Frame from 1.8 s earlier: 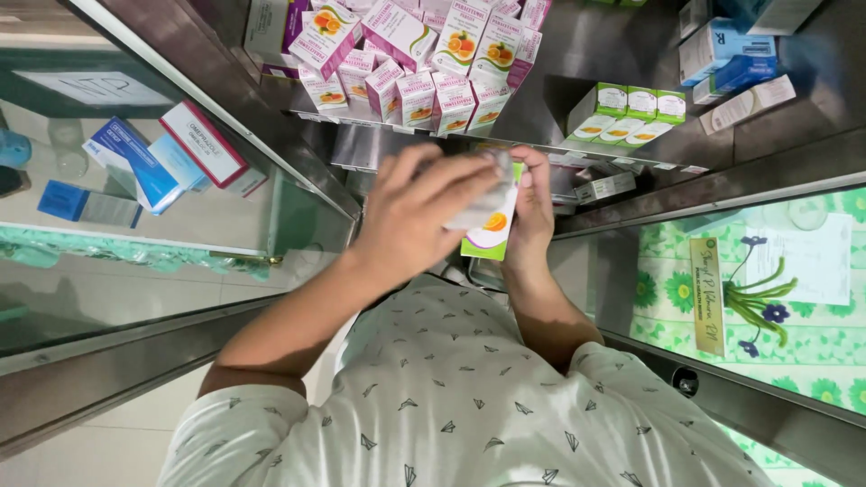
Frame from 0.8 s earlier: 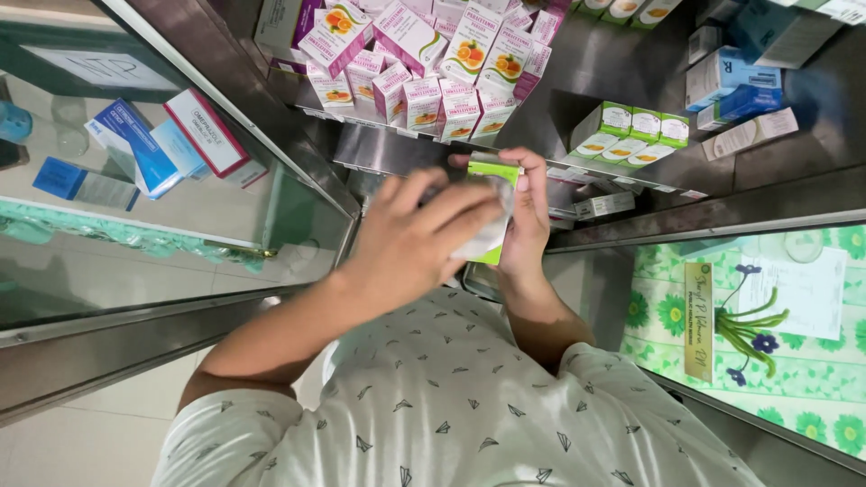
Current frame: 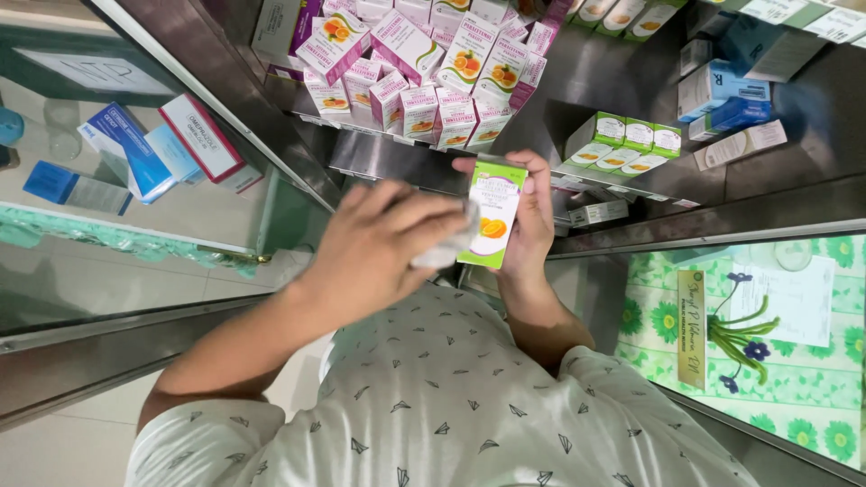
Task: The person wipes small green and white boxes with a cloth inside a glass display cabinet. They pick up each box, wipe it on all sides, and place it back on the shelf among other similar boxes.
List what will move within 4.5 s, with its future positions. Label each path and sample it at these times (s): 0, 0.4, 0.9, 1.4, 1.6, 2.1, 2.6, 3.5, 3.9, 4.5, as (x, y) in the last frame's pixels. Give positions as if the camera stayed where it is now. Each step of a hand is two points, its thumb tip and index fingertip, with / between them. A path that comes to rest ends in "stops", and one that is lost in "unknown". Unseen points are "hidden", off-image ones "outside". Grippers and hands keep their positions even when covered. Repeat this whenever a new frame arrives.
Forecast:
grey cloth: (451, 237) (470, 269) (481, 263) (493, 252) (459, 223) (471, 200) (479, 262) (505, 192) (495, 223) (502, 195)
small green and white box: (491, 214) (495, 211) (496, 209) (501, 205) (467, 226) (477, 224) (486, 204) (495, 222) (496, 202) (490, 224)
left hand: (434, 263)/(464, 220) (457, 284)/(488, 253) (478, 272)/(500, 242) (485, 256)/(511, 232) (448, 234)/(473, 204) (465, 205)/(489, 175) (478, 269)/(495, 245) (491, 195)/(525, 176) (482, 228)/(520, 207) (491, 196)/(519, 177)
right hand: (530, 180)/(514, 157) (532, 179)/(518, 157) (529, 185)/(512, 164) (535, 184)/(520, 159) (509, 190)/(491, 174) (513, 181)/(498, 162) (505, 218)/(479, 160) (525, 189)/(504, 149) (530, 188)/(497, 156) (524, 194)/(488, 172)

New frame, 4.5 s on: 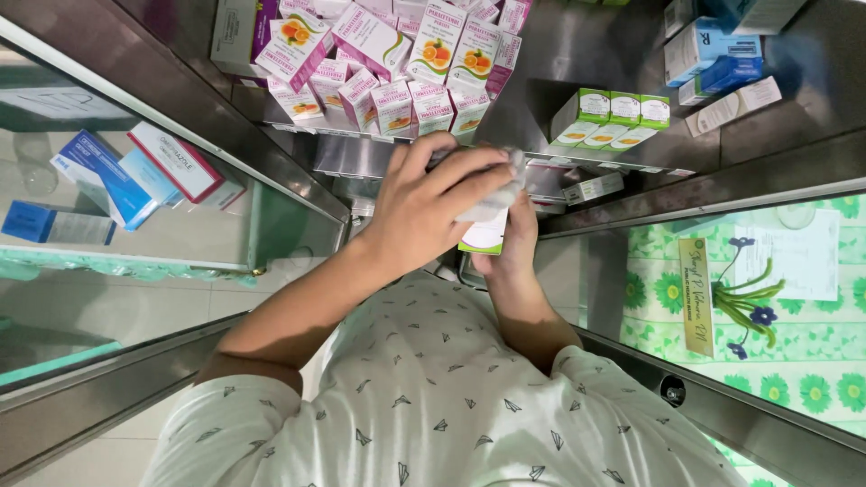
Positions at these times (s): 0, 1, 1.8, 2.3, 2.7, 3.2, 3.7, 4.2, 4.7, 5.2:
grey cloth: (495, 189) (477, 205) (465, 187) (487, 188) (485, 195) (481, 182) (463, 198) (445, 215) (450, 208) (454, 224)
small green and white box: (486, 216) (494, 194) (493, 189) (484, 208) (479, 195) (480, 205) (473, 207) (456, 213) (463, 213) (462, 209)
left hand: (484, 190)/(512, 170) (484, 223)/(494, 187) (468, 207)/(481, 165) (490, 207)/(505, 169) (482, 209)/(500, 177) (473, 187)/(492, 161) (461, 205)/(480, 175) (449, 224)/(457, 191) (458, 221)/(465, 189) (455, 236)/(470, 203)
right hand: (517, 184)/(481, 163) (543, 200)/(518, 129) (535, 181)/(516, 134) (532, 189)/(508, 145) (532, 185)/(503, 143) (538, 189)/(513, 143) (526, 195)/(500, 150) (506, 186)/(472, 154) (504, 187)/(474, 153) (507, 195)/(479, 154)

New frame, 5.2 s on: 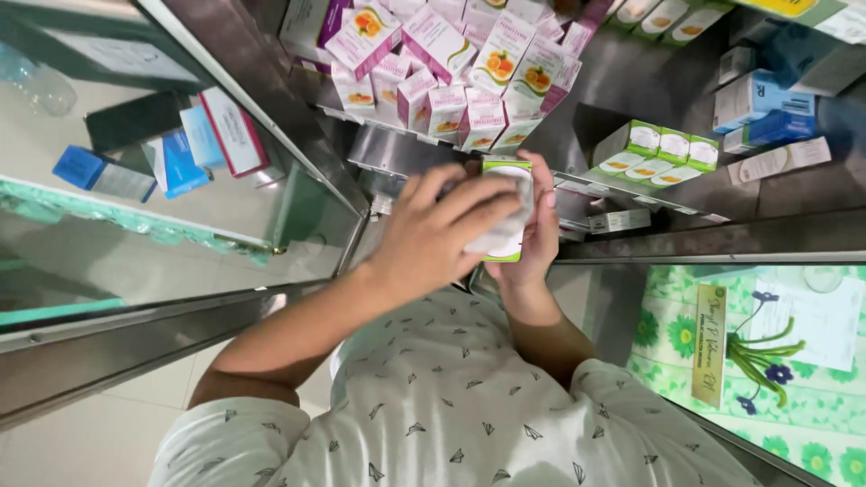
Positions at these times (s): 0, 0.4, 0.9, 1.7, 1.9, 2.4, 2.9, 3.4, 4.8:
grey cloth: (502, 219) (498, 209) (511, 205) (524, 232) (533, 259) (487, 259) (500, 220) (527, 211) (502, 264)
small green and white box: (505, 210) (491, 231) (508, 183) (533, 198) (540, 211) (511, 221) (503, 227) (506, 226) (534, 223)
left hand: (500, 232)/(522, 200) (492, 225)/(516, 188) (514, 217)/(535, 184) (525, 246)/(556, 218) (536, 276)/(560, 247) (489, 276)/(509, 243) (506, 236)/(529, 201) (529, 226)/(555, 198) (497, 282)/(537, 257)
right hand: (552, 200)/(528, 159) (538, 209)/(524, 168) (528, 189)/(529, 133) (595, 209)/(586, 157) (604, 225)/(588, 168) (574, 226)/(555, 180) (558, 222)/(542, 173) (561, 204)/(550, 175) (590, 229)/(584, 183)

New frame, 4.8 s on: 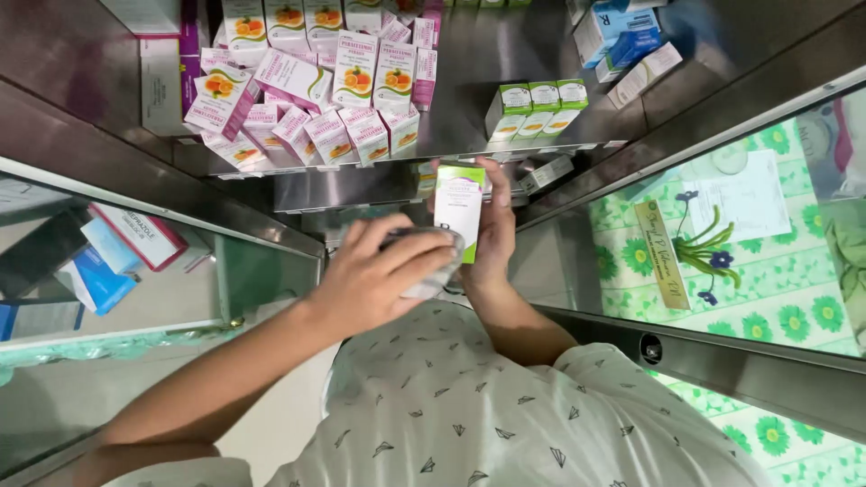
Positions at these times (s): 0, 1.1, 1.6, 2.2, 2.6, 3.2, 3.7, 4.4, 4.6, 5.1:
grey cloth: (429, 265) (417, 228) (413, 226) (432, 239) (457, 192) (472, 111) (474, 95) stops
small green and white box: (457, 212) (432, 227) (429, 227) (431, 206) (489, 157) (501, 103) (507, 84) (510, 79) stops
left hand: (434, 283)/(455, 248) (421, 239)/(432, 209) (420, 229)/(429, 199) (445, 248)/(440, 219) (480, 202)/(454, 169) (493, 126)/(473, 80) (505, 111)/(473, 78) (510, 90)/(476, 81) (515, 92)/(482, 84) (504, 95)/(480, 84)
right hand: (501, 201)/(480, 162) (450, 201)/(427, 195) (449, 201)/(416, 199) (457, 205)/(440, 175) (489, 172)/(529, 126) (580, 138)/(578, 122) (589, 93)/(607, 69) (573, 93)/(596, 68) (573, 94)/(593, 73) (575, 93)/(593, 79)

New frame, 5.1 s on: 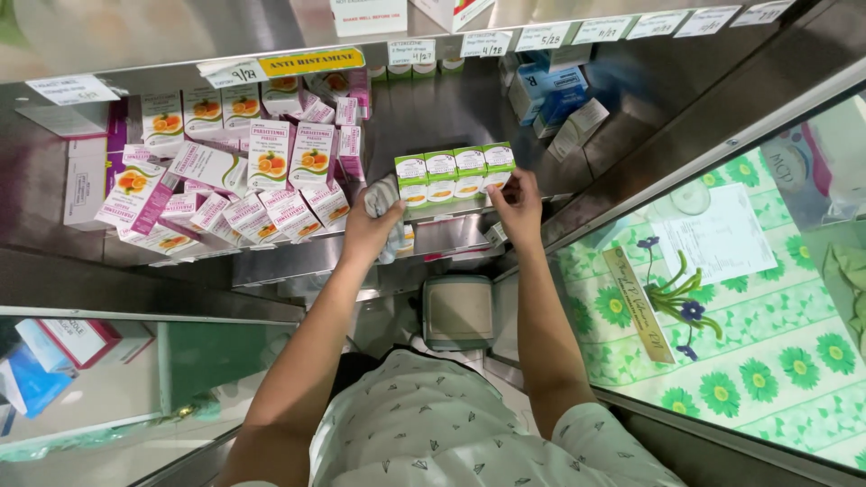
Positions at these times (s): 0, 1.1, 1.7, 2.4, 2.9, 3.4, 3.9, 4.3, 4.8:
grey cloth: (382, 202) (236, 292) outside outside outside (208, 303) (377, 332) (387, 322) (366, 354)
small green and white box: (411, 180) (385, 203) stops
small green and white box: outside outside outside outside (1, 32) (382, 296) (396, 287) (402, 307) (380, 296)
left hand: (406, 201)/(386, 189) (276, 312)/(232, 254) outside outside outside (243, 329)/(210, 257) (388, 345)/(378, 312) (403, 338)/(390, 308) (375, 359)/(364, 338)
right hand: (489, 186)/(506, 171) outside/(366, 463) outside outside outside (348, 303)/(351, 263) (402, 266)/(383, 239) (434, 285)/(380, 260) (410, 288)/(355, 257)

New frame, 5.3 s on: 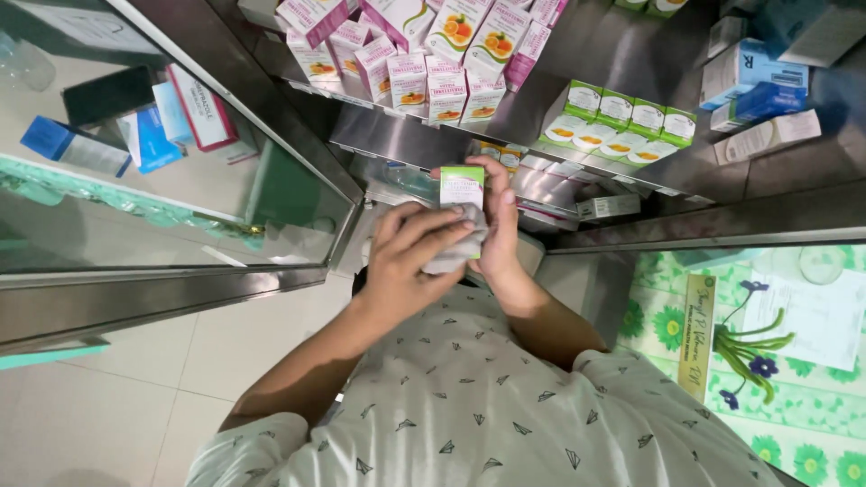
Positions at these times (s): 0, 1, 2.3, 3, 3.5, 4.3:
grey cloth: (456, 238) (444, 246) (404, 268) (373, 273) (280, 386) outside
small green and white box: (461, 206) (458, 223) (390, 223) (392, 254) (334, 342) (268, 403)
left hand: (466, 253)/(469, 227) (448, 261)/(456, 236) (423, 291)/(407, 247) (390, 280)/(365, 249) (304, 373)/(258, 364) outside/(230, 466)
right hand: (507, 197)/(467, 162) (510, 210)/(463, 174) (427, 194)/(375, 183) (417, 218)/(362, 210) (321, 313)/(273, 309) (253, 397)/(209, 400)

